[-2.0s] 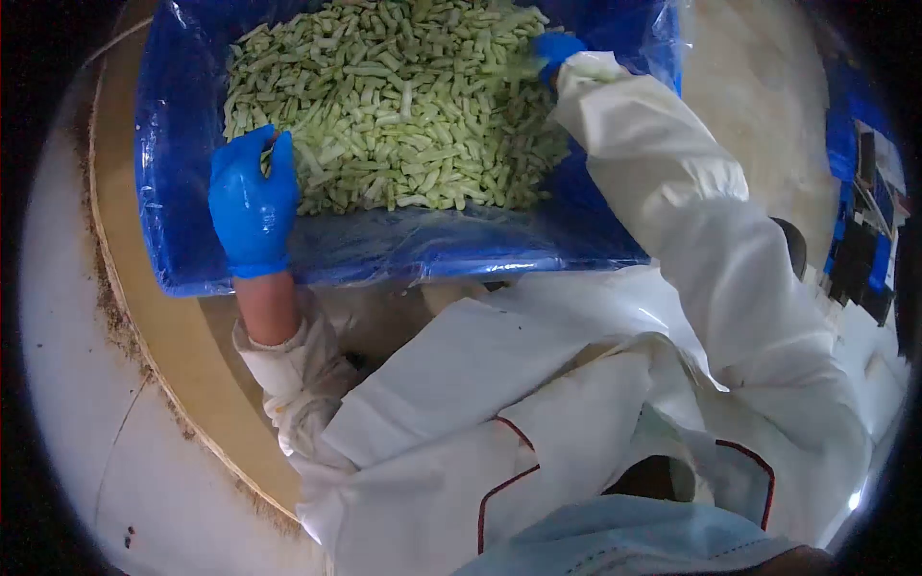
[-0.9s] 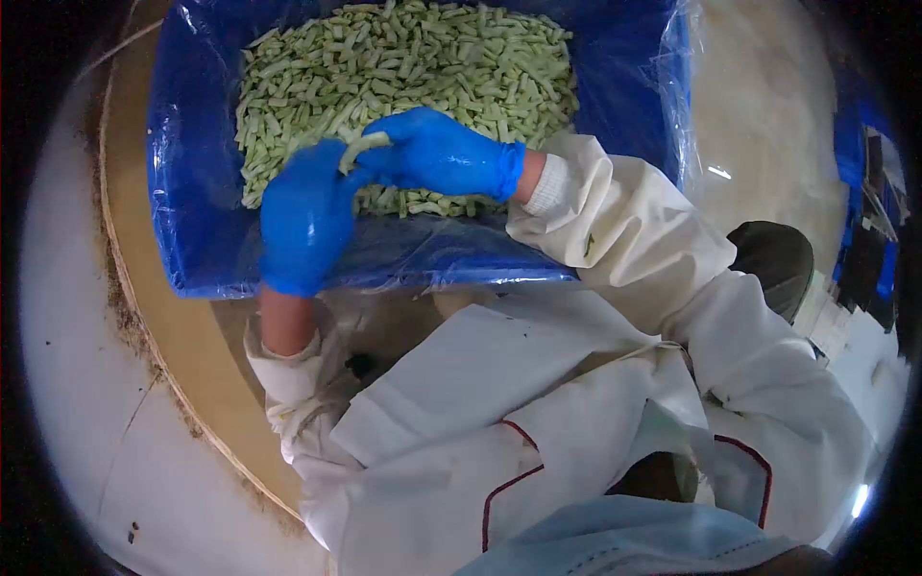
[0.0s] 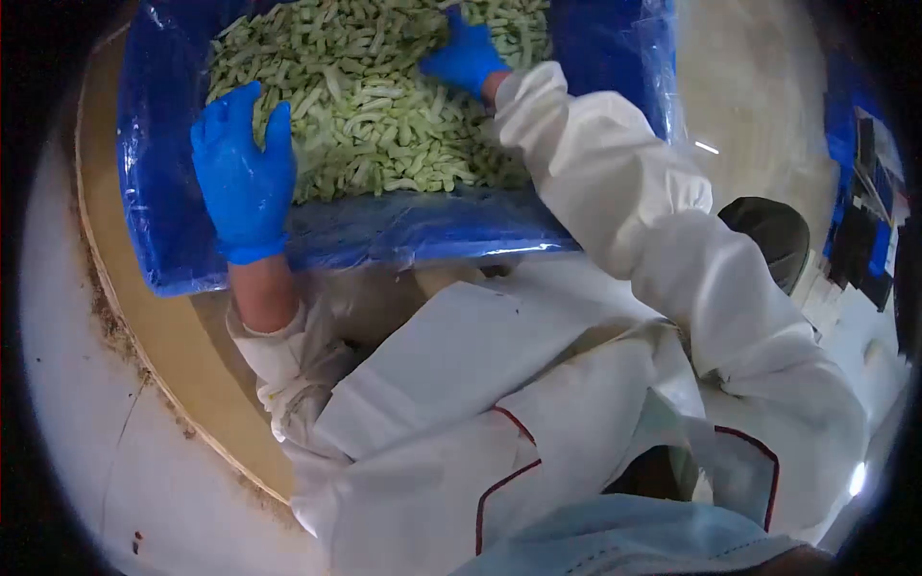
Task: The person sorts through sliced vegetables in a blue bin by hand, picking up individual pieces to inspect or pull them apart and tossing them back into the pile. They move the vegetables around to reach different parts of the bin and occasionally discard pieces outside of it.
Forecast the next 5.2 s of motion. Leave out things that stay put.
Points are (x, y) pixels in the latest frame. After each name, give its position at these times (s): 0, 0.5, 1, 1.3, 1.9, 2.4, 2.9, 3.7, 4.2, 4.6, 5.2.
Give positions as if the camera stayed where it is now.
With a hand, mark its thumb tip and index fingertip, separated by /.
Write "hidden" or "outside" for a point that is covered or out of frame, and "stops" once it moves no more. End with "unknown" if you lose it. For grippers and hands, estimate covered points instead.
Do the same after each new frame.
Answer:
pile of sliced green vegetables: (377, 98) (379, 91) (376, 88) (353, 82) (356, 89) (364, 95) (341, 100) (344, 120) (344, 120) (365, 90) (362, 89)
left hand: (280, 108)/(257, 86) (250, 125)/(233, 114) (237, 131)/(221, 126) (253, 117)/(244, 113) (239, 122)/(234, 121) (186, 160)/(181, 161) (199, 157)/(192, 156) (186, 208)/(180, 200) (253, 182)/(244, 170) (328, 193)/(326, 169) (333, 158)/(330, 117)
right hand: (410, 68)/(438, 10) (447, 104)/(449, 77) (463, 5)/outside (285, 30)/(316, 22) (339, 60)/(373, 25) (459, 34)/(473, 17) (388, 72)/(375, 75) (366, 113)/(358, 98) (405, 139)/(417, 131) (375, 158)/(353, 90) (419, 102)/(429, 94)

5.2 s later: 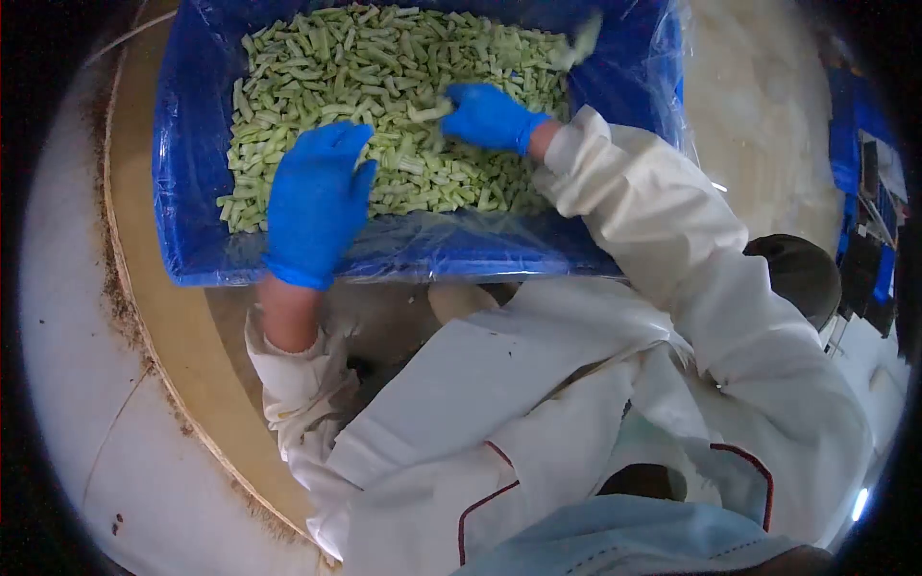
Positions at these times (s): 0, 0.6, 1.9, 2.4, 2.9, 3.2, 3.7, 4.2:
pile of sliced green vegetables: (392, 109) (392, 109) (392, 109) (392, 109) (397, 121) (400, 131) (395, 123) (393, 114)
pale green vegetable slice: (428, 112) (405, 190) hidden hidden hidden hidden hidden hidden
pale green vegetable slice: hidden (299, 180) (377, 178) (292, 232) (274, 149) (256, 160) (275, 155) (275, 156)
left hand: (369, 166)/(369, 127) (307, 179)/(315, 159) (371, 193)/(367, 145) (324, 225)/(299, 171) (280, 157)/(270, 127) (269, 160)/(257, 129) (279, 165)/(274, 136) (282, 167)/(275, 135)
right hand: (447, 124)/(456, 118) (411, 206)/(399, 199) (406, 213)/(396, 200) (427, 239)/(416, 242) (472, 126)/(484, 119) (469, 135)/(456, 101) (457, 145)/(406, 148) (441, 73)/(434, 56)

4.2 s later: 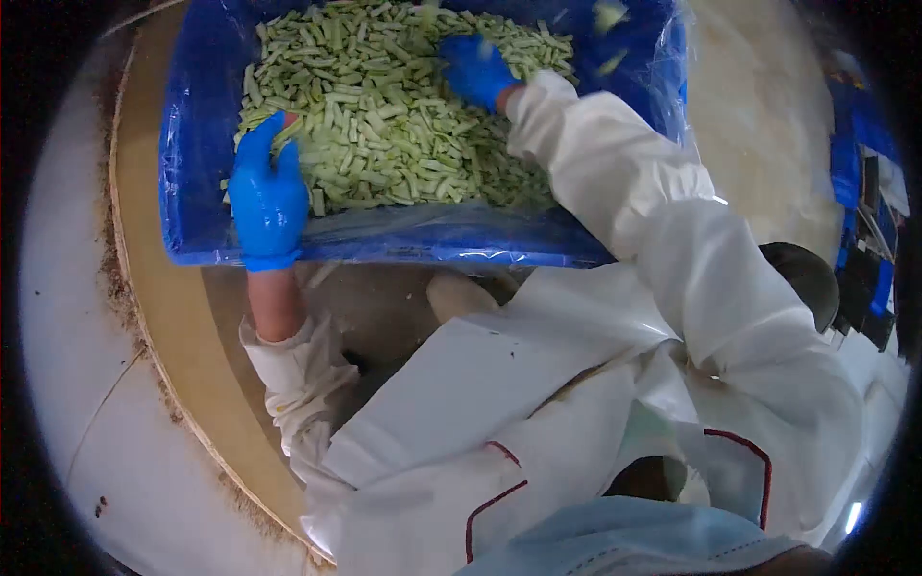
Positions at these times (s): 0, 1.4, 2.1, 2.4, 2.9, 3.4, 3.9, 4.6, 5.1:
pale green vegetable slice: hidden hidden hidden hidden hidden hidden (403, 144) (429, 208) hidden
left hand: (289, 146)/(285, 114) (309, 134)/(283, 106) (305, 138)/(283, 124) (308, 139)/(287, 125) (325, 139)/(312, 118) (338, 150)/(329, 132) (374, 160)/(373, 125) (359, 210)/(375, 196) (322, 143)/(297, 118)
right hand: (449, 69)/(444, 52) (486, 112)/(495, 93) (487, 123)/(500, 114) (464, 162)/(459, 151) (449, 100)/(451, 93) (487, 66)/(492, 62) (424, 157)/(420, 140) (423, 206)/(414, 238) (426, 100)/(435, 96)

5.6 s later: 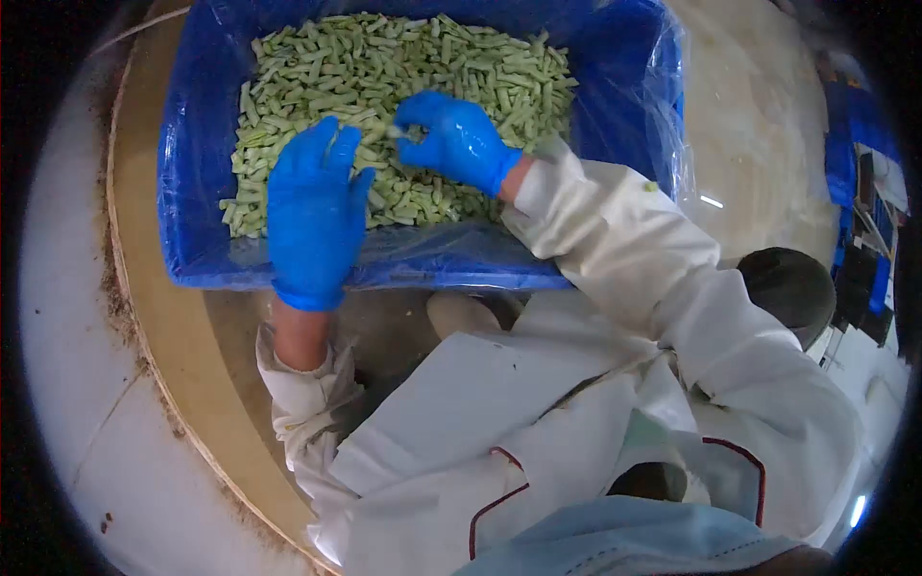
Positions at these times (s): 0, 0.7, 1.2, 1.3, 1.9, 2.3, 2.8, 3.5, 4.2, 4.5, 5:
pile of sliced green vegetables: (396, 112) (396, 112) (396, 112) (391, 120) (400, 124) (400, 124) (400, 124) (400, 124) (400, 124) (400, 124) (389, 135)
pale green vegetable slice: (403, 132) (355, 188) (312, 156) (309, 157) hidden hidden hidden hidden hidden hidden hidden
left hand: (361, 167)/(351, 136) (336, 194)/(341, 177) (323, 159)/(302, 144) (325, 160)/(304, 144) (393, 206)/(374, 200) (401, 222)/(384, 218) (319, 165)/(281, 135) (397, 220)/(396, 217) (211, 174)/(195, 169) (221, 180)/(208, 172) (232, 176)/(217, 175)
right hand: (407, 143)/(406, 127) (390, 200)/(374, 219) (471, 54)/(470, 45) (455, 44)/(459, 36) (407, 224)/(399, 209) (401, 230)/(396, 254) (467, 157)/(473, 147) (447, 221)/(446, 202) (315, 136)/(304, 124) (404, 178)/(378, 153) (380, 75)/(366, 51)

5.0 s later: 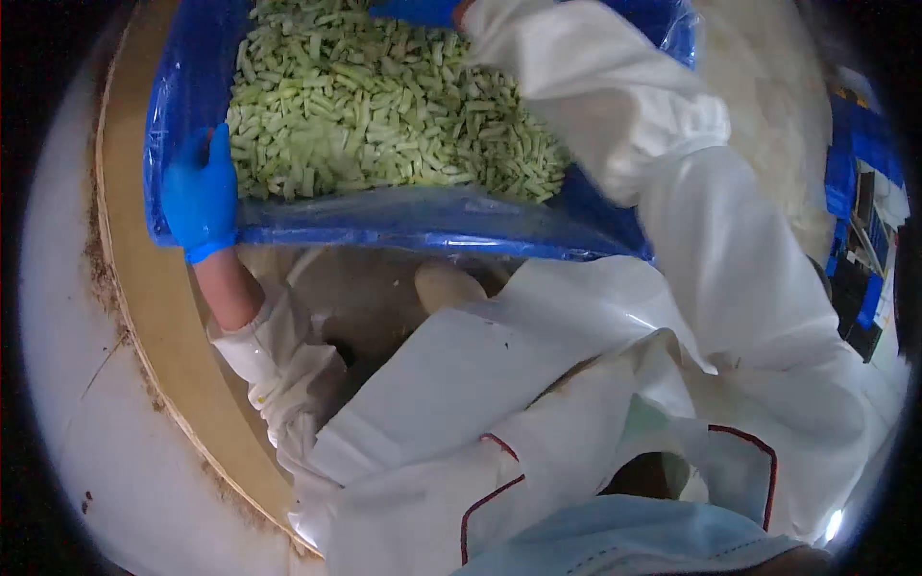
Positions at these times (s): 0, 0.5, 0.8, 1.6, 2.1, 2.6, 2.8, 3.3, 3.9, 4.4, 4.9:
pile of sliced green vegetables: (389, 94) (398, 97) (393, 108) (388, 79) (399, 72) (399, 72) (399, 72) (401, 88) (397, 89) (409, 75) (394, 93)
pale green vegetable slice: hidden hidden hidden hidden hidden (351, 123) (357, 186) (268, 84) hidden hidden hidden
left hand: (221, 129)/(206, 129) (233, 122)/(221, 127) (220, 127)/(212, 129) (233, 131)/(221, 134) (239, 126)/(230, 129) (333, 143)/(334, 120) (349, 194)/(357, 175) (266, 124)/(246, 95) (278, 133)/(261, 113) (286, 129)/(268, 112) (253, 122)/(243, 118)
right hand: (383, 36)/(371, 11) (421, 89)/(433, 34) (449, 102)/(448, 77) (345, 84)/(338, 70) (336, 52)/(331, 40) (355, 140)/(350, 123) (379, 189)/(366, 175) (495, 81)/(486, 57) (458, 60)/(467, 43) (371, 118)/(351, 61) (450, 98)/(448, 88)

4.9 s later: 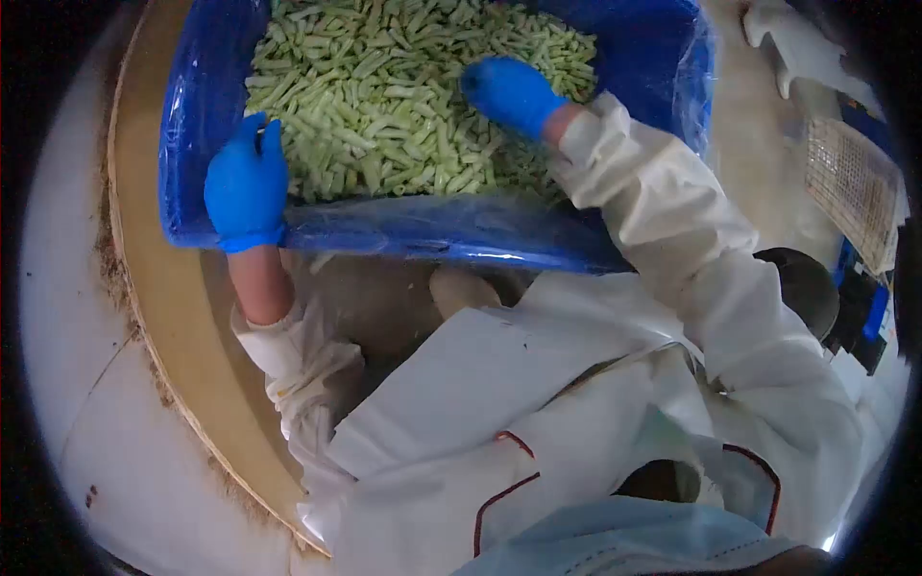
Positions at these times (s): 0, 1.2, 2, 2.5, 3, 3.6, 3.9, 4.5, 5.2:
pile of sliced green vegetables: (415, 98) (412, 108) (413, 105) (414, 101) (420, 104) (423, 104) (416, 96) (423, 80) (406, 73)
left hand: (275, 124)/(264, 119) (273, 124)/(260, 119) (280, 128)/(264, 123) (287, 130)/(269, 126) (290, 131)/(273, 127) (298, 135)/(276, 126) (302, 137)/(281, 129) (302, 134)/(283, 125) (284, 238)/(272, 221)
right hand: (471, 106)/(469, 95) (375, 26)/(363, 18) (415, 96)/(379, 80) (495, 150)/(455, 151) (482, 65)/(451, 48) (495, 47)/(473, 38) (545, 169)/(536, 160) (428, 114)/(427, 106) (279, 181)/(252, 161)

